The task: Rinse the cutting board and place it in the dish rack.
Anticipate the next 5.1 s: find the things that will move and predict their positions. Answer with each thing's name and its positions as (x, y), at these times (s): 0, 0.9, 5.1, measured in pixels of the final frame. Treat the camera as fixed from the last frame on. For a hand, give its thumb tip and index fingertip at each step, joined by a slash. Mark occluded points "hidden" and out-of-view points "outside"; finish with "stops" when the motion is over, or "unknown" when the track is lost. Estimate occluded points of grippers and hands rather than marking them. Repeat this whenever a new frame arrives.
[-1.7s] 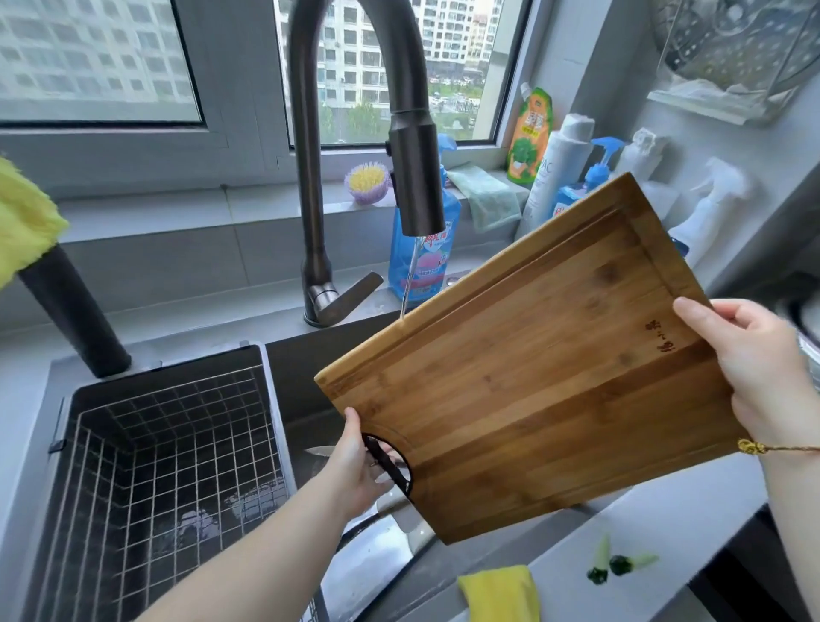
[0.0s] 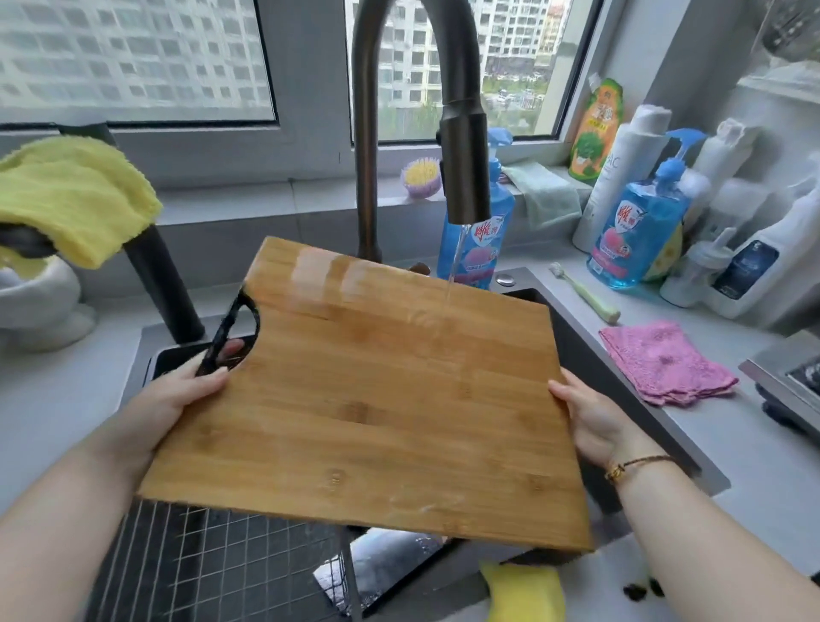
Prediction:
wooden cutting board: (378, 391) (440, 351) hidden
left hand: (233, 372)/(259, 351) (296, 351)/(309, 332) unknown
right hand: (541, 380)/(524, 360) (574, 304)/(563, 291) (317, 428)/(315, 434)

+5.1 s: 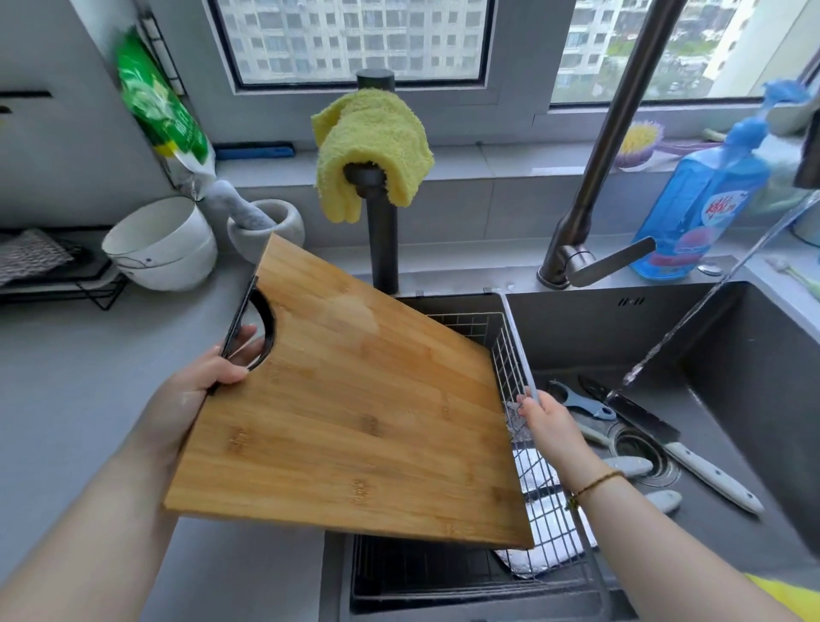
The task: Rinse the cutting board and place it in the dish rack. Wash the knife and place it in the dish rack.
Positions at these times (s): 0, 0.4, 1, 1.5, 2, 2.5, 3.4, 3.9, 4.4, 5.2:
wooden cutting board: hidden (356, 420) (403, 406) stops
white-handled chef's knife: (666, 442) (666, 442) (666, 442) (666, 442) (662, 435) (712, 412) (783, 476) (700, 478) (749, 413) (700, 455)
yellow sponge with green scouring side: (788, 599) (788, 599) (788, 599) (788, 599) (788, 599) (788, 599) (788, 599) outside (722, 443) (715, 414)
right hand: (526, 394)/(513, 400) (526, 394)/(514, 400) (652, 416)/(634, 410) (738, 466)/(726, 462) (708, 472)/(702, 460) (734, 435)/(760, 433) outside outside (737, 484)/(745, 479) (741, 415)/(735, 403)

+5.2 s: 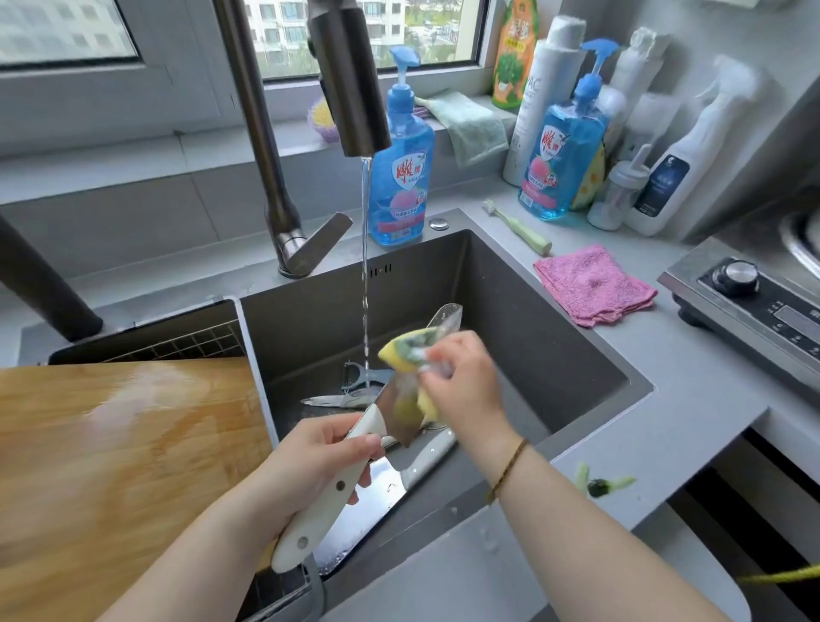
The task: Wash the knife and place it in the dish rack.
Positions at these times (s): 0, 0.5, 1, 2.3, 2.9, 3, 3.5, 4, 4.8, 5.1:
white-handled chef's knife: (382, 417) (387, 383) (363, 377) (343, 362) (338, 364) (347, 364) (360, 370) (342, 355) (341, 355) (341, 371)
yellow sponge with green scouring side: (415, 365) (429, 327) (391, 349) (381, 342) (359, 358) (388, 336) (426, 323) (370, 349) (388, 370) (468, 435)
left hand: (382, 432)/(386, 456) (404, 441)/(407, 391) (361, 398)/(347, 355) (340, 382)/(332, 362) (341, 383)/(330, 373) (343, 385)/(329, 372) (362, 395)/(352, 391) (332, 370)/(348, 388) (324, 375)/(343, 398) (329, 387)/(341, 413)
right hand: (424, 363)/(421, 352) (427, 308)/(434, 314) (403, 341)/(384, 344) (391, 323)/(378, 315) (363, 352)/(353, 360) (394, 316)/(381, 315) (438, 315)/(426, 300) (379, 331)/(364, 322) (384, 349)/(374, 340) (467, 425)/(454, 418)

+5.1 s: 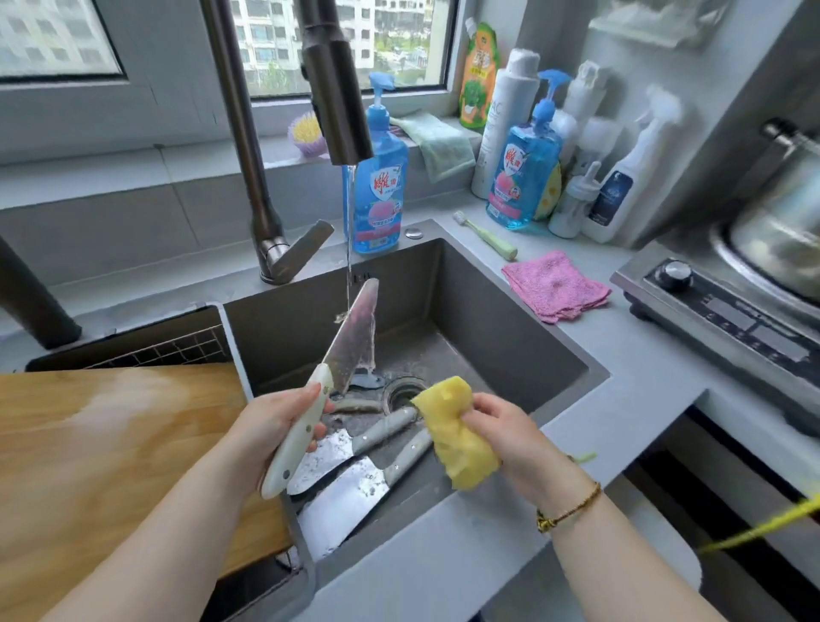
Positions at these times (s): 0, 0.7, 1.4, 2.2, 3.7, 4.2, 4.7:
white-handled chef's knife: (333, 369) (355, 370) (339, 348) (338, 357) (361, 331) (377, 341) (371, 345)
yellow sponge with green scouring side: (454, 430) (501, 479) stops
left hand: (322, 383)/(334, 409) (353, 395)/(355, 390) (326, 371)/(315, 352) (325, 380)/(317, 357) (386, 337)/(381, 338) (349, 316)/(360, 334) (328, 316)/(333, 328)
right hand: (453, 415)/(441, 409) (496, 409)/(503, 385) (333, 339)/(340, 342) (351, 330)/(347, 341) (385, 362)/(412, 353) (402, 376)/(425, 358) (399, 383)/(415, 364)

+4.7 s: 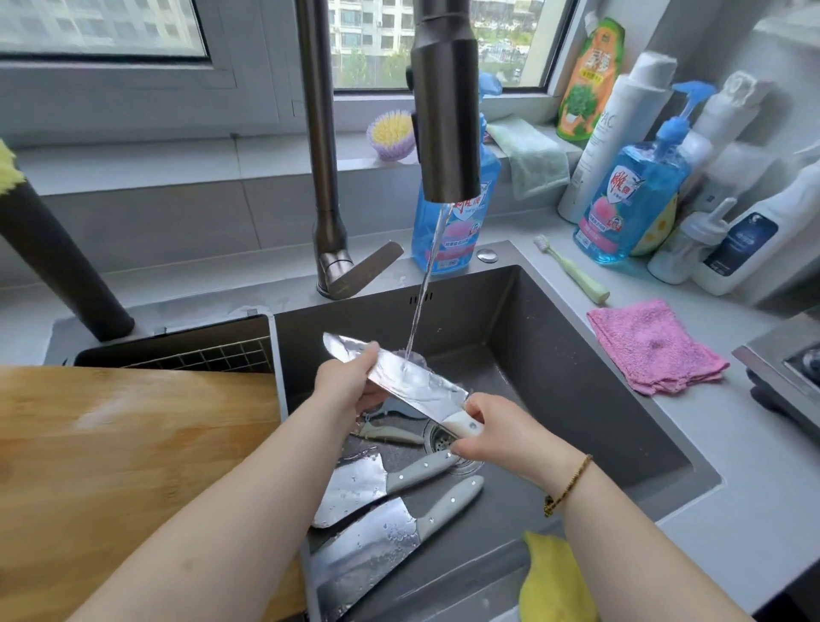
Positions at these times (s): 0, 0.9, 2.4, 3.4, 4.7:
white-handled chef's knife: (420, 389) (332, 361) (293, 472) (273, 443) (273, 443)
small white-handled cleaver: (361, 485) (361, 485) (361, 485) (361, 485) (418, 431)
left hand: (377, 347)/(381, 363) (306, 473)/(315, 494) (306, 575)/(269, 596) (331, 439)/(300, 390) (356, 461)/(363, 453)
right hand: (448, 442)/(470, 424) (295, 422)/(280, 429) (307, 523)/(289, 506) (408, 454)/(405, 446) (461, 471)/(478, 452)

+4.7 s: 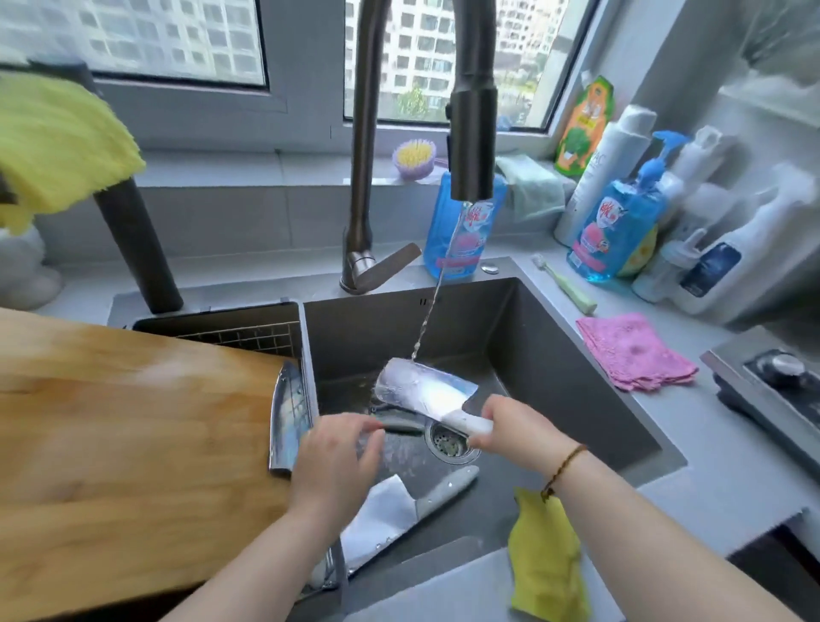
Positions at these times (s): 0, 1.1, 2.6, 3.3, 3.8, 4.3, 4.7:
small white-handled cleaver: (429, 394) (381, 406) (356, 360) (417, 426) (468, 417) (457, 411) (454, 431)
yellow sponge with green scouring side: (547, 558) (544, 565) (350, 366) (426, 431) (516, 402) (482, 398) (484, 388)
left hand: (378, 413)/(381, 412) (386, 448)/(394, 474) (338, 425)/(345, 445) (391, 482)/(388, 512) (419, 432)/(437, 491) (448, 465)/(432, 441) (434, 474)/(428, 441)
right hand: (463, 434)/(478, 420) (532, 530)/(584, 509) (352, 373)/(342, 362) (426, 413)/(417, 399) (517, 380)/(511, 366) (487, 391)/(472, 385) (494, 377)/(489, 374)

